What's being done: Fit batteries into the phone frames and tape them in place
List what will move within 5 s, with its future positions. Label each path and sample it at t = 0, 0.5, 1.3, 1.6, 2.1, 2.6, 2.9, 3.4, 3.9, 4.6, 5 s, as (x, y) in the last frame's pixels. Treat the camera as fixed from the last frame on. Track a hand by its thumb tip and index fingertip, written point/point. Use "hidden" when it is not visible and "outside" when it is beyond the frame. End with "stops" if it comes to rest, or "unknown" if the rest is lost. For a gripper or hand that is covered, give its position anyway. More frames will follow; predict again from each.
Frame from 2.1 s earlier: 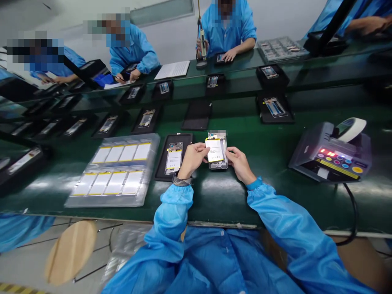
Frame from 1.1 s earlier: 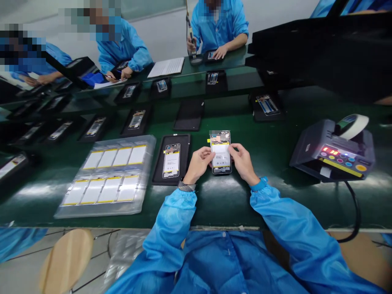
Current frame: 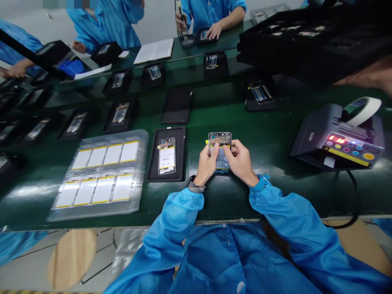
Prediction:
small piece of white tape: (330, 162) (330, 162) (330, 162) (330, 162) (330, 162) (330, 162) (330, 162) (330, 162) (330, 162) (234, 166) (230, 165)
left hand: (220, 143)/(221, 145) (221, 144)/(220, 147) (221, 146)/(220, 149) (221, 146)/(219, 149) (223, 146)/(220, 151) (228, 152)/(225, 146) (226, 150)/(222, 145) (227, 151)/(224, 145) (227, 151)/(225, 145) (225, 149)/(222, 143) (224, 148)/(221, 143)
right hand: (223, 147)/(224, 148) (223, 146)/(224, 149) (222, 146)/(224, 149) (222, 146)/(223, 149) (222, 146)/(226, 151) (227, 141)/(230, 148) (277, 150)/(277, 154) (331, 163)/(333, 168) (329, 163)/(333, 168) (236, 166)/(239, 170) (230, 165)/(233, 169)

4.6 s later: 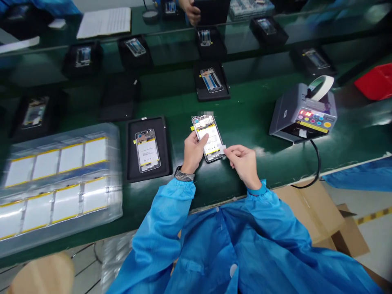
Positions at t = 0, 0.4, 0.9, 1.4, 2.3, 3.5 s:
open phone frame: (208, 137) (207, 137) (207, 138) (204, 137) (142, 108) (69, 105)
white battery with yellow edges: (209, 140) (209, 140) (208, 140) (205, 139) (142, 112) (69, 108)
left hand: (211, 134)/(207, 129) (211, 133)/(206, 129) (210, 133)/(206, 129) (207, 133)/(204, 128) (144, 103)/(136, 103) (68, 96)/(60, 101)
right hand: (224, 150)/(226, 153) (218, 149)/(221, 153) (216, 151)/(221, 154) (207, 151)/(216, 148) (199, 134)/(199, 140) (189, 120)/(193, 127)

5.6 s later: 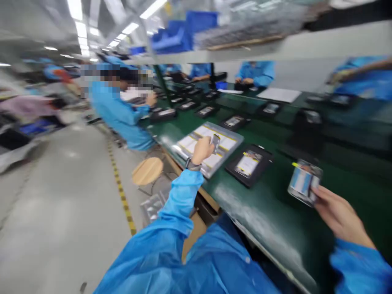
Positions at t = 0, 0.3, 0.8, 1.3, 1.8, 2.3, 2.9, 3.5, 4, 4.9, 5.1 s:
open phone frame: (304, 182) (303, 193) (298, 193) (298, 193) (297, 199) (295, 203) (296, 203) (293, 205) (298, 206) (299, 202) (301, 203)
white battery with yellow edges: (215, 143) (299, 187) (308, 192) (307, 193) (307, 200) (305, 203) (306, 203) (304, 205) (309, 207) (308, 204) (308, 204)
left hand: (215, 143)/(214, 141) (296, 184)/(293, 179) (304, 192)/(300, 185) (305, 188)/(297, 184) (316, 189)/(308, 192) (318, 195)/(309, 195) (315, 195)/(309, 194) (316, 198)/(309, 196) (321, 201)/(313, 198) (319, 205)/(310, 197) (319, 205)/(311, 197)
right hand: (308, 187)/(310, 186) (314, 196)/(312, 196) (317, 196)/(311, 194) (318, 196)/(314, 196) (321, 195)/(316, 198) (317, 196)/(311, 200) (318, 196)/(318, 208) (316, 198)/(314, 201) (322, 197)/(318, 202) outside outside

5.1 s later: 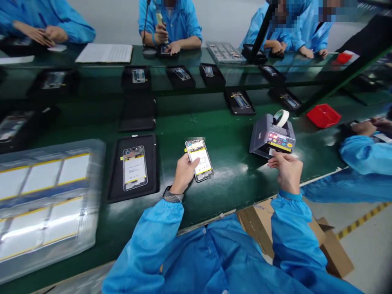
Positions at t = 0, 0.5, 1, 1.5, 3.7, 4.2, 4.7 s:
open phone frame: (199, 158) (200, 158) (197, 157) (197, 157) hidden hidden (184, 150)
white battery with yellow edges: (200, 161) (202, 160) (201, 159) (201, 159) hidden hidden (188, 149)
small piece of white tape: (272, 152) (226, 164) (207, 168) (208, 169) hidden hidden hidden
right hand: (271, 150)/(273, 156) (228, 163)/(229, 166) (206, 168)/(211, 171) (206, 170)/(212, 172) unknown

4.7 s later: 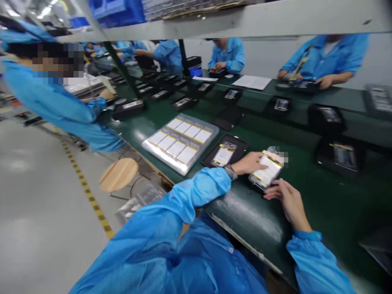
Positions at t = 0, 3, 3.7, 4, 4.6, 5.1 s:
open phone frame: (268, 168) (216, 111) stops
white battery with yellow edges: (266, 171) (215, 113) stops
open phone frame: (345, 157) hidden (280, 176) (282, 176) (287, 182) (286, 185)
white battery with yellow edges: hidden (263, 163) (273, 177) (275, 179) (277, 187) (276, 190)
left hand: (268, 167)/(269, 160) (262, 160)/(260, 156) (276, 173)/(268, 170) (273, 176)/(271, 171) (282, 181)/(269, 184) (284, 179)/(274, 186)

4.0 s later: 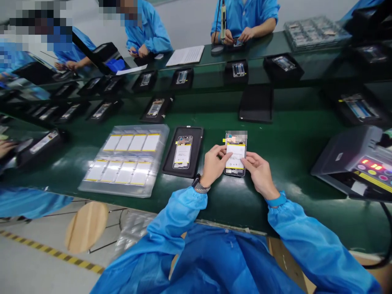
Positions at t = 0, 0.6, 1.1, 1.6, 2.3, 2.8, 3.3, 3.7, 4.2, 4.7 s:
open phone frame: (236, 154) (240, 159) (241, 162) (241, 163) (241, 162) (243, 165) (249, 162) (252, 167) (242, 163) (238, 163)
white battery with yellow edges: (235, 156) (239, 163) (239, 167) (239, 167) (238, 167) (240, 169) (245, 166) (247, 169) (241, 165) (239, 164)
left hand: (233, 153)/(230, 149) (239, 156)/(232, 162) (241, 153)/(237, 162) (242, 156)/(238, 162) (241, 155)/(238, 161) (245, 157)/(238, 164) (246, 162)/(241, 164) (251, 167)/(245, 163) (246, 162)/(240, 159) (242, 160)/(238, 157)
right hand: (241, 159)/(242, 154) (244, 154)/(246, 152) (242, 157)/(243, 156) (244, 156)/(245, 153) (243, 157)/(245, 154) (243, 158)/(248, 158) (250, 154)/(253, 154) (254, 153)/(255, 155) (367, 191)/(367, 196) (360, 185)/(360, 192)

